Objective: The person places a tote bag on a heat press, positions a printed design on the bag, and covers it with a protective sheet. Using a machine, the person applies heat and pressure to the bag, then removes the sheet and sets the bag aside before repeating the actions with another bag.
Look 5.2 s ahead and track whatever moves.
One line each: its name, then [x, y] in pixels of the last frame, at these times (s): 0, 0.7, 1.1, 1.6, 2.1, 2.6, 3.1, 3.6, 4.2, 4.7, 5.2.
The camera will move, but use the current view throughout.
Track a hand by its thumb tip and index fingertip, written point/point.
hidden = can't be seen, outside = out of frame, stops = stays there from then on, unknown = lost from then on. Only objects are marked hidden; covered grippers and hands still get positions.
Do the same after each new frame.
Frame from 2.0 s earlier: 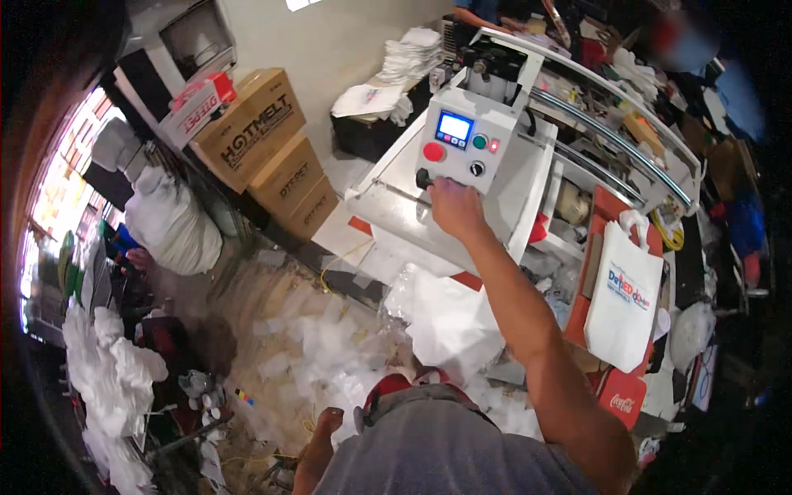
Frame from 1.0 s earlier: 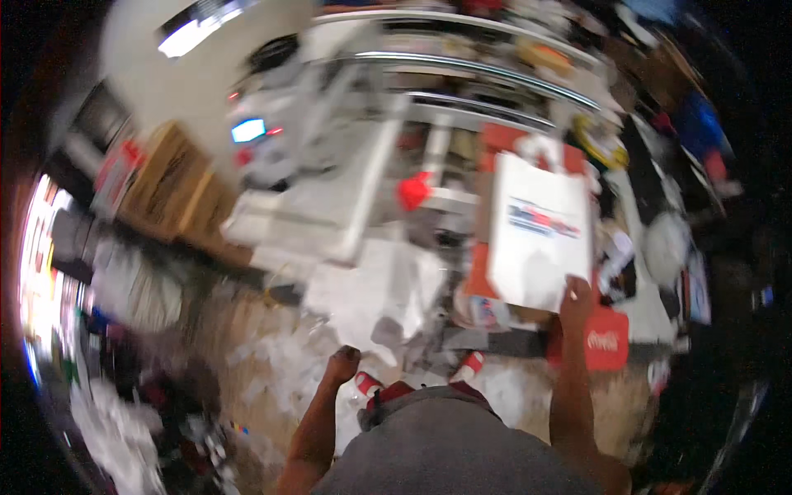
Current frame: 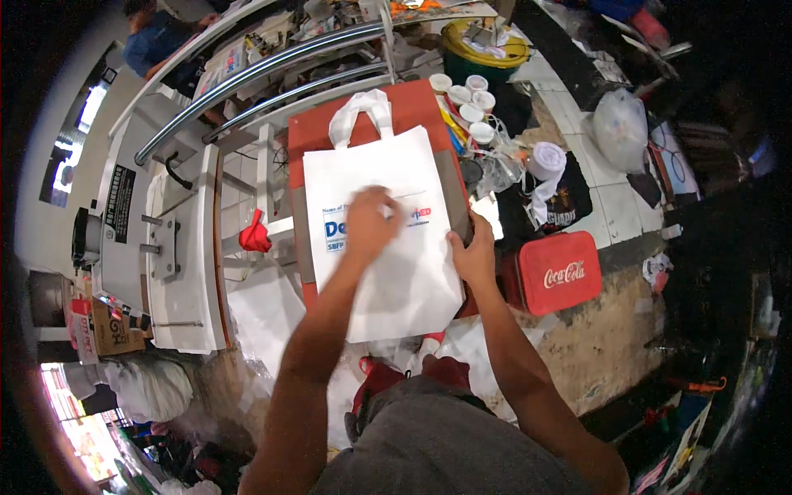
white tote bag: hidden [278, 340] [278, 340] [278, 340] [288, 335] [286, 339] [286, 337] [234, 369] [280, 387] [173, 279] [378, 224]
left hand: [390, 207]/[383, 202] [307, 399]/[303, 400] [349, 450]/[348, 451] [302, 407]/[303, 408] [324, 415]/[322, 413] [324, 428]/[323, 427] [316, 413]/[316, 411] [265, 393]/[281, 384] [242, 403]/[236, 380] [98, 330]/[78, 313] [332, 292]/[324, 267]
right hand: [451, 235]/[473, 212] [344, 355]/[345, 348] [321, 333]/[335, 322] [339, 325]/[345, 318] [327, 335]/[341, 323] [333, 333]/[343, 320] [334, 326]/[347, 317] [247, 339]/[251, 332] [297, 385]/[302, 340] [237, 251]/[235, 199] [445, 263]/[445, 247]

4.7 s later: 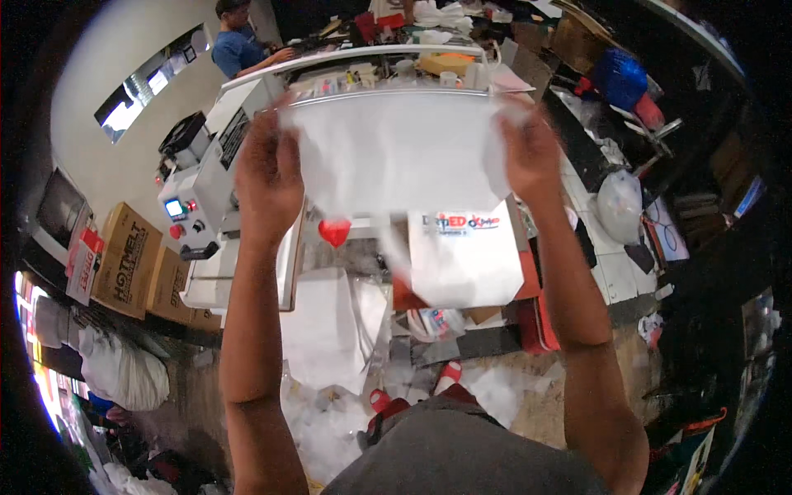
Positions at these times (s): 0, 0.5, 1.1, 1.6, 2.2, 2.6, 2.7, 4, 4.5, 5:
white tote bag: [396, 155] [463, 227] [468, 229] [464, 226] stops
DepED printed transfer film: hidden hidden hidden hidden hidden hidden hidden hidden [428, 366] [462, 243]
left hand: [283, 149]/[282, 119] [413, 275]/[410, 254] [414, 273]/[410, 252] [453, 265]/[446, 240] [413, 277]/[401, 275] [413, 275]/[401, 273] [411, 275]/[400, 274] [333, 463]/[329, 464] [409, 397]/[400, 373] [420, 244]/[417, 239]
right hand: [509, 131]/[512, 115] [505, 263]/[505, 252] [511, 265]/[513, 253] [473, 252]/[473, 232] [507, 263]/[517, 261] [508, 262]/[517, 260] [508, 261]/[516, 259] [465, 316]/[470, 309] [445, 381]/[445, 378] [509, 227]/[512, 223]

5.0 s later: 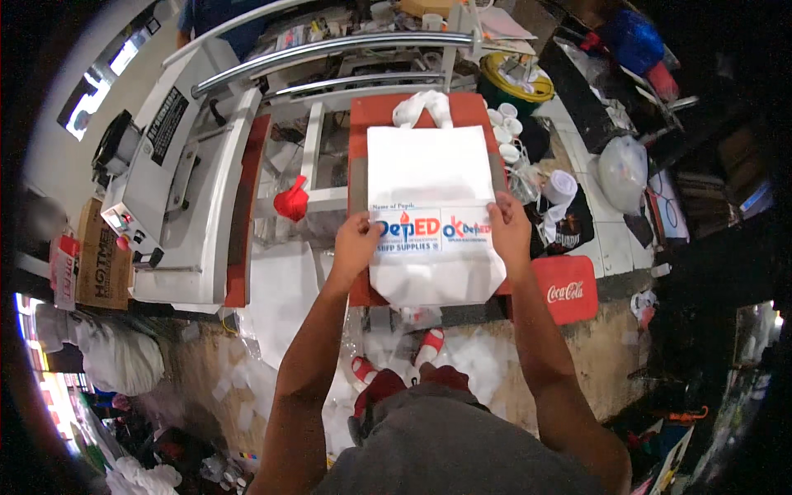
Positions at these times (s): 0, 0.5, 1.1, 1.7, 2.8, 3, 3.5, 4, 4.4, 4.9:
white sliding heat press head: [171, 183] [171, 183] [171, 183] [171, 183] [177, 198] [206, 179] [319, 173] [444, 169] [453, 162] [453, 158]
DepED printed transfer film: [431, 230] [428, 206] [431, 202] [432, 202] [438, 201] [438, 201] [438, 201] hidden hidden hidden
left hand: [382, 229]/[379, 222] [382, 214]/[371, 198] [394, 242]/[389, 217] [391, 240]/[382, 215] [339, 455]/[337, 453] [325, 439]/[325, 437] [307, 403]/[304, 400] [308, 391]/[304, 387] [291, 378]/[289, 374] [234, 362]/[238, 360]
right hand: [490, 211]/[495, 205] [463, 234]/[471, 214] [462, 235]/[470, 213] [465, 234]/[473, 211] [160, 264]/[157, 256] [182, 258]/[180, 248] [266, 257]/[284, 247] [401, 244]/[413, 242] [428, 244]/[440, 242] [435, 253]/[439, 236]

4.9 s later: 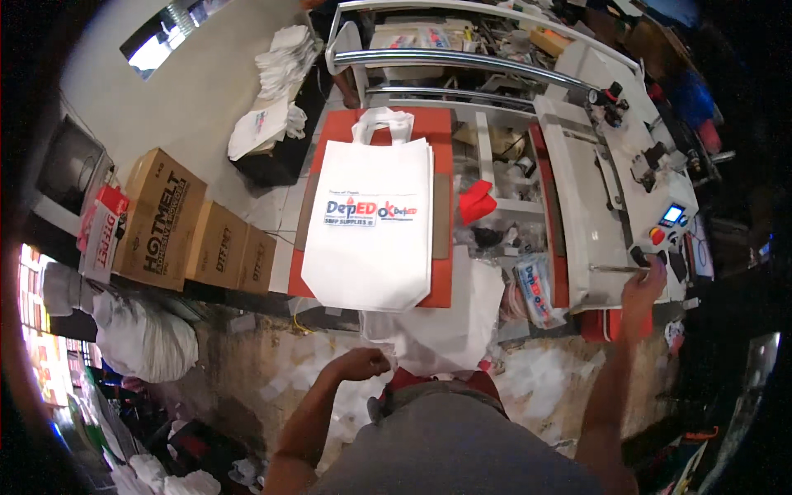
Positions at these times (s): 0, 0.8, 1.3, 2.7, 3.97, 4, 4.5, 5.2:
white tote bag: [439, 324] [439, 324] [439, 324] [436, 342] [369, 221] stops
left hand: [388, 366]/[384, 363] [413, 236]/[406, 223] [393, 214]/[388, 215] [376, 359]/[373, 351] [319, 254]/[318, 234] [318, 255]/[317, 235] [319, 260]/[315, 240] [310, 431]/[304, 428]
right hand: [637, 266]/[644, 255] [644, 256]/[648, 263] [421, 259]/[428, 237] [479, 348]/[479, 346] [427, 251]/[424, 240] [427, 252]/[425, 241] [433, 259]/[435, 248] [542, 332]/[547, 331]

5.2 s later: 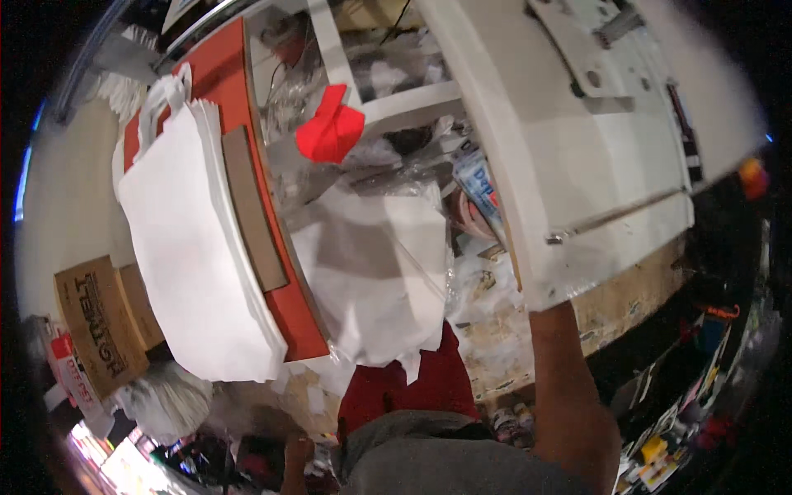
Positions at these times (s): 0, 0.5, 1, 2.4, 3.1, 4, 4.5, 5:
DepED printed transfer film: hidden hidden [429, 385] [241, 253] [211, 221] [212, 213] stops
left hand: [308, 440]/[303, 437] [339, 410]/[333, 403] [389, 407]/[389, 376] [168, 286]/[167, 272] [179, 283]/[160, 262] [188, 281]/[168, 258] [182, 283]/[160, 261] [220, 367]/[214, 361]
right hand: [530, 245]/[536, 241] [539, 268]/[543, 255] [460, 378]/[466, 364] [464, 306]/[467, 294] [236, 274]/[229, 237] [237, 272]/[231, 231] [229, 275]/[221, 234] [674, 195]/[703, 183]

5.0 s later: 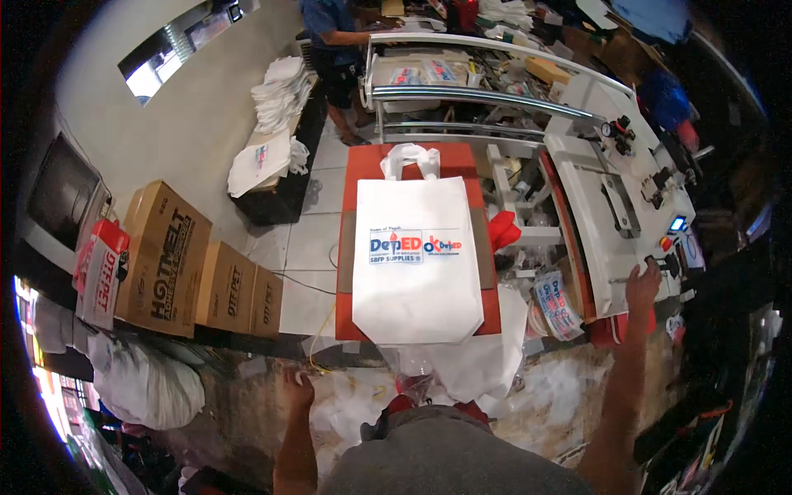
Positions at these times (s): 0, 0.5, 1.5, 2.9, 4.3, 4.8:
white sliding heat press head: [631, 204] [633, 206] [453, 241] [473, 200] stops
left hand: [304, 374]/[298, 367] [330, 424]/[329, 426] [416, 459]/[414, 460] [605, 290]/[604, 283] [488, 460]/[484, 466] [473, 421]/[470, 423]
right hand: [640, 267]/[651, 259] [642, 264]/[654, 257] [461, 280]/[462, 274] [639, 263]/[643, 254] [641, 251]/[641, 251] [619, 245]/[623, 244]

